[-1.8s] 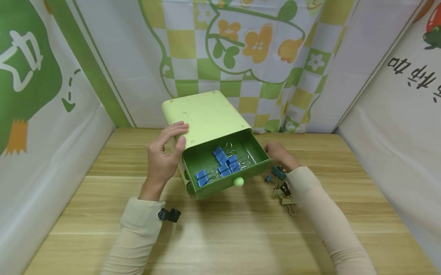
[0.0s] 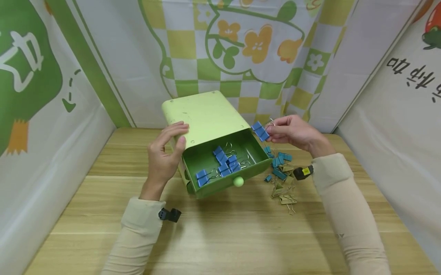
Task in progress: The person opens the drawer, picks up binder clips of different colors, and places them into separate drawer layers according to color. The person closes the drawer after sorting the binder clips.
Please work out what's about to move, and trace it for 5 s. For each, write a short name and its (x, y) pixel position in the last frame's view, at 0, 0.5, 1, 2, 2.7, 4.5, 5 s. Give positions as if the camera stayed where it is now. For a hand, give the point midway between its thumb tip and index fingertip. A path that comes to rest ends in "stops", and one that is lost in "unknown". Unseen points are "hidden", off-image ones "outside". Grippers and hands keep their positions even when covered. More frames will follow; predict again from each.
bunch of blue binder clips: (261, 131) (253, 142) (248, 145) (238, 155) stops
right hand: (260, 131) (253, 137) (246, 141) (244, 138) (261, 145) (256, 158) (251, 154)

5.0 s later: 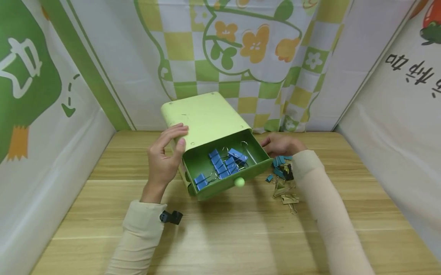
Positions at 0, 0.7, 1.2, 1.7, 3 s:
bunch of blue binder clips: hidden (264, 137) (265, 135) (242, 144) (200, 165)
right hand: (251, 154) (263, 134) (265, 130) (243, 137) (218, 142)

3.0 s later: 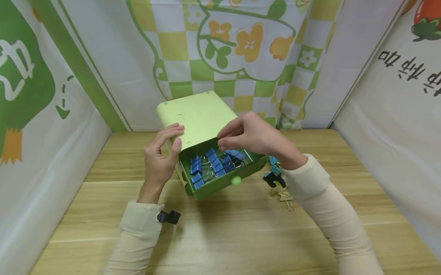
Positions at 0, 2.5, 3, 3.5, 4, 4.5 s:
small blue binder clip: hidden hidden (256, 177) (269, 164) (269, 142) (254, 144)
right hand: (213, 141) (248, 145) (249, 171) (264, 161) (267, 142) (253, 143)

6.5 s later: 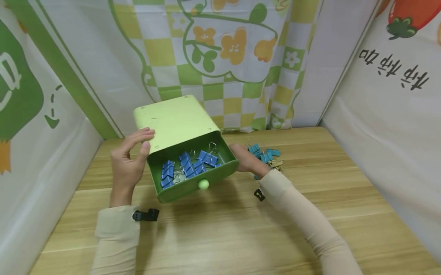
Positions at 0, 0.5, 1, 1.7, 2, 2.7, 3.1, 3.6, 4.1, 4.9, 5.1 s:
green drawer cabinet: (177, 135) (165, 135) (156, 135) stops
green drawer with round knob: (192, 166) (182, 164) (174, 162) (174, 161) (174, 161) (173, 159) (168, 154) (165, 151) (164, 148) stops
left hand: (147, 140) (135, 139) (126, 139) stops
right hand: (218, 160) (213, 158) (205, 156) (216, 159) (194, 187) (176, 181) (170, 171) (166, 164) (163, 159) (169, 171) (168, 171)

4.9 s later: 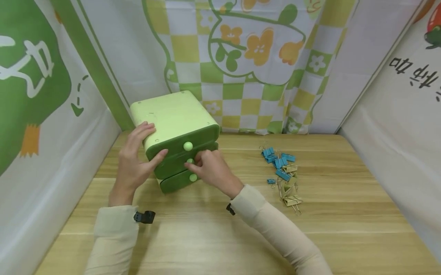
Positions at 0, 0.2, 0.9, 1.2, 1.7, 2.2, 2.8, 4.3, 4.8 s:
green drawer with round knob: (185, 162) (185, 161) (188, 166) (190, 168) (193, 174) stops
bunch of yellow binder clips: (288, 192) (288, 192) (288, 192) (288, 192) (288, 192) (288, 192) (288, 192) (269, 176) (253, 162)
right hand: (185, 168) (185, 168) (187, 172) (192, 182) (197, 194) (204, 197) (269, 173) (272, 167) (257, 154)

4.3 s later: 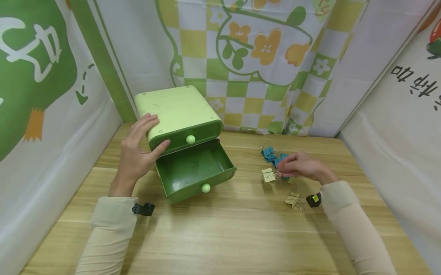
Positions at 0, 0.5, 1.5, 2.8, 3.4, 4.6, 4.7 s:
bunch of yellow binder clips: (269, 175) (254, 160) (200, 166) (177, 181) stops
right hand: (272, 167) (258, 152) (204, 155) (202, 157) (252, 172) (288, 198) (287, 196)

